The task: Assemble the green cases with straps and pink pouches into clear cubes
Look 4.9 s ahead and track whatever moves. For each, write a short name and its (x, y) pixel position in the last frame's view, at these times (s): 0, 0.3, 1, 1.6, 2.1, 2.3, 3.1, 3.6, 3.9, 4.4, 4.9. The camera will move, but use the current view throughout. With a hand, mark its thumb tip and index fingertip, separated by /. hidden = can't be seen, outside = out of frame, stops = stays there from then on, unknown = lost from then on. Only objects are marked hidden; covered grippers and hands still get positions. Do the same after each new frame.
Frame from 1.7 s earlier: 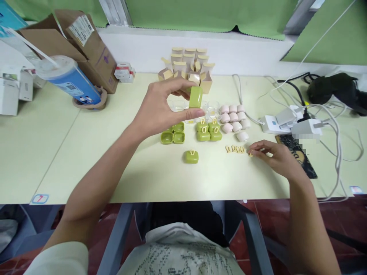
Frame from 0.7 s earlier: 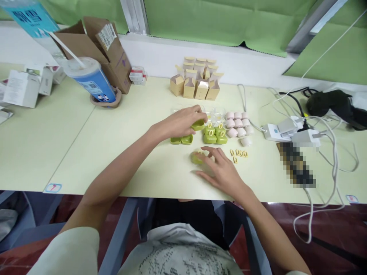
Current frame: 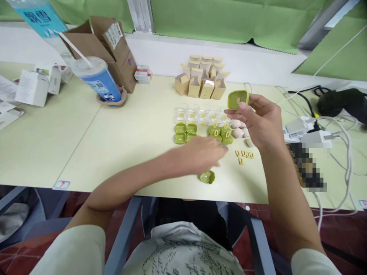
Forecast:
green case half: (207, 177) (207, 177) (207, 177) (207, 177) (207, 177) (207, 177) (207, 177) (207, 177) (207, 177) (207, 177) (204, 161)
green case half: (238, 100) (229, 85) (214, 98) (214, 96) (215, 97) (217, 98) (208, 76) (217, 87) (209, 108) (180, 157) (188, 158)
yellow strap loop: hidden hidden hidden hidden hidden hidden hidden hidden (261, 137) (254, 164) (254, 165)
left hand: (216, 165)/(216, 159) (204, 169)/(209, 170) (211, 88)/(217, 93) (220, 112)/(213, 94) (220, 114)/(218, 93) (219, 116)/(218, 94) (212, 78)/(215, 87) (221, 104)/(220, 89) (208, 124)/(212, 106) (167, 159)/(183, 154) (186, 162)/(188, 151)
right hand: (237, 106)/(236, 100) (225, 98)/(232, 82) (220, 94)/(222, 95) (219, 98)/(223, 95) (217, 104)/(227, 97) (215, 106)/(227, 98) (214, 85)/(198, 105) (206, 114)/(207, 114) (254, 138)/(257, 131) (252, 161)/(250, 158) (212, 166)/(206, 170)

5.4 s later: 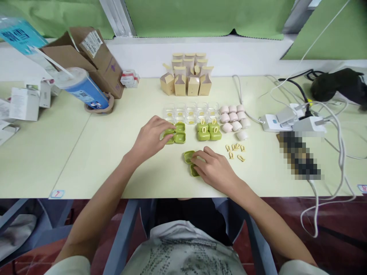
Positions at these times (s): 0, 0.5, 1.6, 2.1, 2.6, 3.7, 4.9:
green case half: (189, 157) (190, 135) (189, 127) (189, 128) (192, 126) (192, 126) hidden
green case half: (194, 170) (193, 148) (190, 138) stops
green case half: (202, 127) (202, 127) (202, 127) (202, 127) (202, 127) (202, 127) (209, 114)
green case half: (204, 136) (204, 136) (204, 136) (204, 136) (204, 136) (204, 136) (201, 156)
green case half with strap: (216, 135) hidden hidden hidden (218, 131) hidden (208, 132)
yellow strap loop: (203, 121) (203, 121) (203, 121) (203, 121) (203, 121) hidden (215, 117)
left hand: (174, 134)/(177, 131) (174, 134)/(180, 128) (179, 133)/(184, 126) (181, 132)/(186, 126) (164, 132)/(165, 130) (168, 111)/(168, 113) (215, 126)/(210, 108)
right hand: (197, 163)/(193, 164) (195, 139)/(194, 144) (193, 129)/(191, 133) (192, 130)/(190, 133) (209, 122)/(205, 126) (200, 133)/(200, 119) (212, 121)/(216, 117)

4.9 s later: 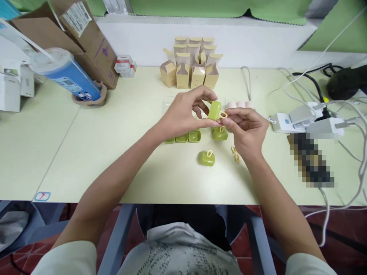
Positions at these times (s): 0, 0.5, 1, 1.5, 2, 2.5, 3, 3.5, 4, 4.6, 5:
green case half: (214, 111) (214, 115) (216, 116) (217, 115) (216, 111) (218, 127) (209, 133) (206, 136) (205, 125) (203, 109) (211, 115)
yellow strap loop: (224, 115) hidden hidden hidden hidden hidden hidden hidden hidden hidden (273, 167)
left hand: (223, 125)/(219, 103) (222, 130)/(216, 111) (221, 131)/(217, 116) (220, 130)/(218, 116) (223, 128)/(218, 108) (219, 144)/(219, 125) (226, 124)/(207, 133) (208, 142)/(207, 128) (215, 137)/(216, 137) (208, 118)/(217, 113) (206, 124)/(217, 121)
right hand: (222, 121)/(225, 114) (219, 122)/(222, 119) (220, 119)/(223, 117) (220, 117)/(223, 117) (219, 121)/(221, 117) (212, 135)/(221, 116) (207, 133)/(202, 133) (207, 124)/(202, 134) (215, 119)/(213, 126) (228, 118)/(233, 115) (262, 162)/(257, 157)

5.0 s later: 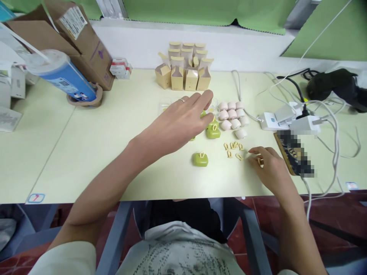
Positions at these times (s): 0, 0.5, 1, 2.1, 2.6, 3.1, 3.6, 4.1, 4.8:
green case half: (204, 115) (202, 115) (203, 117) hidden hidden hidden hidden hidden (179, 155)
yellow strap loop: (261, 161) (248, 160) (244, 145) (239, 146) (245, 148) stops
left hand: (199, 122)/(209, 119) (197, 123)/(210, 116) (196, 124)/(209, 117) (196, 125)/(209, 119) (192, 124)/(206, 120) (192, 124)/(201, 125) (196, 124)/(206, 126) (200, 129)/(198, 129) (198, 183)/(198, 157)
right hand: (252, 158)/(247, 153) (256, 159)/(248, 154) (251, 150)/(246, 150) (242, 150)/(237, 148) (243, 151)/(240, 147) (241, 148)/(241, 147) (241, 150)/(237, 147) (231, 147)/(230, 149) (195, 175)/(195, 159)

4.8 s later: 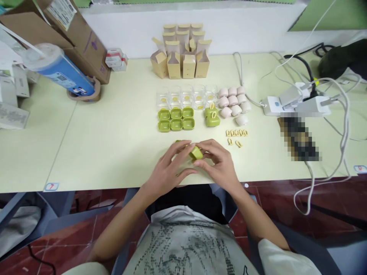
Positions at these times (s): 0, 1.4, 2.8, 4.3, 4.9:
green case half: (197, 153) (196, 180) (204, 168) (165, 149) (165, 150)
yellow strap loop: hidden hidden (193, 166) (245, 145) (241, 145)
left hand: (197, 170)/(196, 144) (194, 198)/(197, 164) (206, 181)/(204, 159) (171, 153)/(169, 144) (171, 154)/(170, 144)
right hand: (194, 161)/(194, 146) (193, 200)/(198, 162) (195, 149)/(188, 159) (244, 145)/(244, 145) (240, 145)/(236, 144)

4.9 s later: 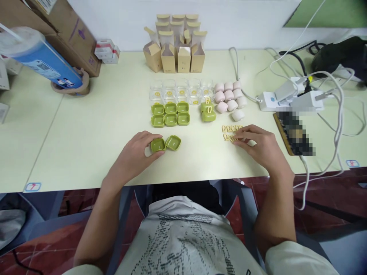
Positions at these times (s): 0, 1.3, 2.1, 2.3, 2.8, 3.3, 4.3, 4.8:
green case half: (173, 143) (198, 139) (196, 141) (197, 140) (204, 104) (193, 105) stops
green case half: (158, 145) (180, 149) (196, 156) (197, 156) (206, 119) (195, 117) stops
left hand: (164, 149)/(163, 140) (181, 157)/(185, 138) (197, 163)/(196, 140) (198, 164)/(198, 144) (178, 113)/(189, 99) (176, 111)/(187, 98) (180, 110)/(188, 98) (158, 89)/(164, 83)
right hand: (235, 139)/(231, 139) (199, 145)/(195, 142) (201, 150)/(193, 148) (202, 147)/(196, 147) (212, 111)/(207, 114) (200, 108)/(196, 113) (210, 105)/(205, 102) (212, 112)/(208, 104)

